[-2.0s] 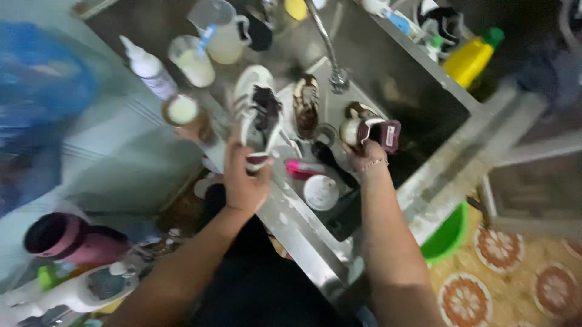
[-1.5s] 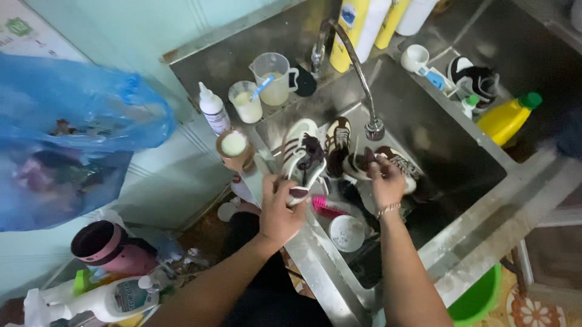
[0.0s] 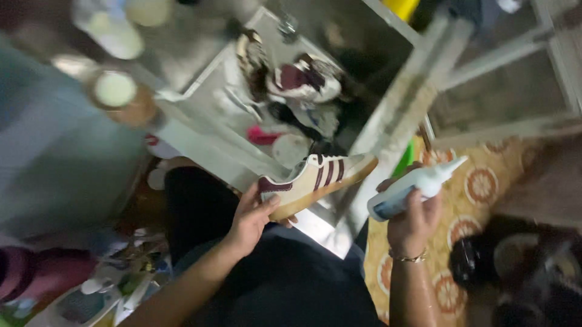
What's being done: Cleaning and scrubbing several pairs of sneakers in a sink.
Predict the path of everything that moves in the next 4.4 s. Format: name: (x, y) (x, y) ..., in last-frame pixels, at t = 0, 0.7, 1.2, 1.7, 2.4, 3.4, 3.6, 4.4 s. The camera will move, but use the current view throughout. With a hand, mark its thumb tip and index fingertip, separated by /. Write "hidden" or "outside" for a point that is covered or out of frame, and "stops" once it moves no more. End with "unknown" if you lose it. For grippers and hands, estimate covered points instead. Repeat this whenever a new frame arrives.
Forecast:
white sneaker with maroon stripes: (316, 182) (318, 187) (336, 222) (342, 230) (336, 223) stops
white squeeze bottle with nozzle: (414, 189) (384, 241) (368, 259) (348, 310) (378, 242) (378, 236) (374, 244) (371, 218)
left hand: (275, 200)/(282, 183) (287, 221)/(283, 209) (305, 293)/(307, 272) (346, 312)/(350, 309) (297, 261)/(310, 247) (294, 271)/(314, 259) (293, 270)/(313, 259) (298, 272)/(317, 264)
right hand: (417, 189)/(420, 165) (378, 240)/(385, 218) (359, 259)/(370, 237) (324, 322)/(331, 293) (363, 249)/(386, 228) (365, 245)/(391, 220) (362, 253)/(387, 228) (366, 234)/(382, 199)

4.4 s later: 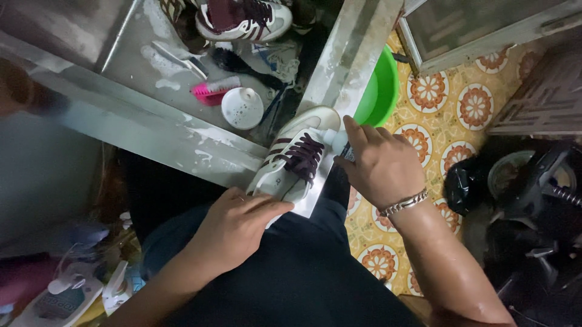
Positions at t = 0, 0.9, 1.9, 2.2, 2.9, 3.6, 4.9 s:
white sneaker with maroon stripes: (298, 159) (284, 154) (289, 156) (288, 148) (288, 148) (289, 147) (183, 132)
white squeeze bottle with nozzle: (338, 144) (344, 172) (341, 180) (322, 198) (295, 198) (317, 59) (275, 38)
left hand: (268, 217)/(287, 205) (206, 146)/(216, 153) (230, 172)/(238, 171) (225, 158)/(228, 136) (272, 178)/(275, 165) (278, 230)/(276, 206) (168, 201)/(152, 185)
right hand: (336, 162)/(348, 119) (326, 185)/(351, 144) (322, 197)/(345, 156) (305, 213)/(329, 167) (273, 219)/(295, 163) (298, 66)/(311, 18) (264, 100)/(261, 89)

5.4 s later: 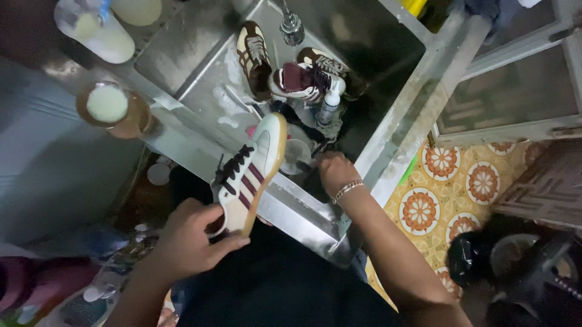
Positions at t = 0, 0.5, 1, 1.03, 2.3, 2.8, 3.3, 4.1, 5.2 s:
white sneaker with maroon stripes: (250, 174) (260, 184) (306, 208) (307, 208) (312, 208) (317, 206) (319, 207) (316, 207) (311, 214)
white brush with orange handle: (318, 156) (329, 155) (332, 218) (333, 217) (348, 214) (333, 228) (328, 245) (345, 219) (365, 208)
left hand: (243, 242)/(237, 224) (268, 241)/(267, 221) (312, 258)/(311, 232) (312, 258)/(311, 233) (315, 260)/(313, 238) (318, 260)/(318, 240) (319, 263)/(319, 241) (315, 259)/(311, 241) (289, 269)/(303, 247)
right hand: (325, 165)/(322, 164) (344, 171)/(343, 159) (339, 233)/(348, 221) (339, 231)/(348, 212) (347, 224)/(349, 208) (334, 235)/(338, 220) (328, 251)/(332, 234) (345, 228)/(350, 217) (364, 214)/(368, 205)

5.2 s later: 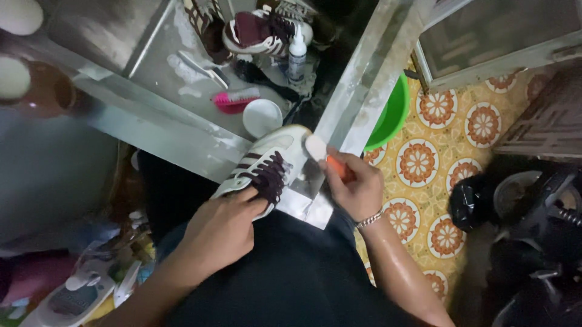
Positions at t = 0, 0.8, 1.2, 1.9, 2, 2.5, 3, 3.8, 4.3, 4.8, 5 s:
white sneaker with maroon stripes: (266, 169) (267, 169) (265, 168) (256, 168) (256, 167) (261, 168) (258, 170) (264, 166) (264, 164) (265, 162) (260, 158)
white brush with orange handle: (326, 157) (317, 168) (309, 171) (309, 171) (336, 154) (313, 153) (295, 155) (313, 141) (301, 143) (319, 141) (294, 160)
left hand: (249, 228)/(263, 205) (250, 227)/(263, 208) (249, 226)/(260, 211) (253, 218)/(256, 209) (251, 211)/(255, 202) (262, 206)/(262, 200) (258, 211)/(264, 199) (269, 208)/(267, 201) (269, 200)/(273, 185) (261, 203)/(264, 193) (261, 201)/(262, 190)
right hand: (325, 163)/(331, 154) (317, 177)/(319, 169) (307, 182)/(312, 162) (314, 181)/(315, 171) (332, 159)/(337, 149) (311, 159)/(316, 150) (299, 165)/(301, 150) (315, 149)/(316, 137) (304, 152)/(307, 143) (316, 149)/(319, 141) (292, 170)/(299, 157)

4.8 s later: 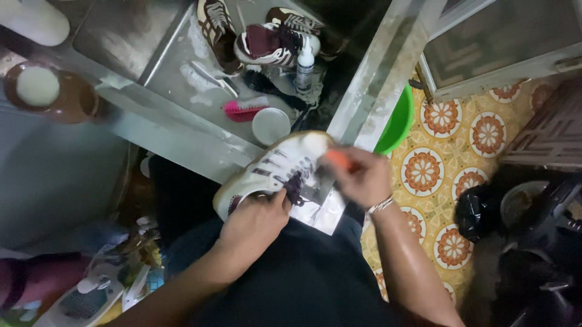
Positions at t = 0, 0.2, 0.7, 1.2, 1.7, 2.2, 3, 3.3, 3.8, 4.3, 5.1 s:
white sneaker with maroon stripes: (275, 173) (270, 169) (328, 109) (401, 49) (406, 51) stops
white sneaker with maroon stripes: (275, 45) (275, 45) (275, 45) (275, 45) (268, 49) (252, 62) (188, 80) (184, 81) (180, 98) (174, 121) (170, 129)
white brush with orange handle: (328, 153) (301, 172) (388, 146) (404, 167) (399, 175) (387, 162) (260, 53) stops
pink scrub brush: (245, 109) (245, 109) (245, 109) (245, 109) (245, 109) (245, 109) hidden hidden (257, 57) (24, 39) outside
left hand: (271, 213)/(273, 203) (270, 211)/(272, 200) (314, 163)/(320, 141) (407, 94)/(402, 81) (241, 67)/(236, 49) (251, 44)/(242, 62) (152, 110)/(158, 86) (194, 120)/(155, 85) (186, 126)/(137, 106) (195, 126)/(144, 109) (188, 135)/(140, 118)
right hand: (325, 160)/(328, 153) (301, 181)/(308, 167) (390, 155)/(392, 147) (401, 176)/(402, 168) (392, 187)/(398, 179) (377, 168)/(394, 154) (230, 97)/(224, 83) (228, 99)/(224, 90) (265, 71)/(274, 59) (125, 73)/(113, 35) (46, 39)/(58, 44)

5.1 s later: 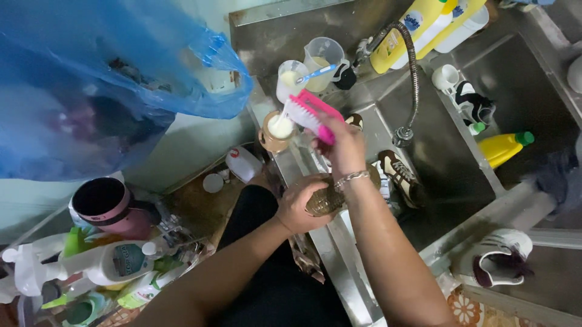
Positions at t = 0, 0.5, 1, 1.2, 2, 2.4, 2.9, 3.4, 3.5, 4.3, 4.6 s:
white sneaker with maroon stripes: (326, 198) (323, 201) (364, 214) (380, 269) (378, 279) stops
pink scrub brush: (314, 116) (334, 110) (451, 245) (433, 295) (388, 290) (411, 290) (380, 276) (417, 287) (389, 288) (395, 297) (381, 299)
left hand: (334, 211)/(325, 184) (334, 210)/(324, 184) (347, 237)/(342, 209) (359, 293)/(363, 260) (352, 295)/(364, 262) (354, 294)/(366, 259) (352, 291)/(364, 260) (349, 297)/(362, 263) (346, 294)/(358, 260) (349, 293)/(358, 254) (353, 295)/(360, 258)
right hand: (323, 119)/(317, 119) (357, 120)/(327, 114) (453, 270)/(447, 234) (413, 306)/(435, 285) (390, 292)/(394, 291) (390, 292)/(408, 283) (383, 279)/(392, 281) (408, 286)/(419, 289) (382, 293)/(400, 284) (394, 297)/(398, 311) (384, 299)/(389, 309)

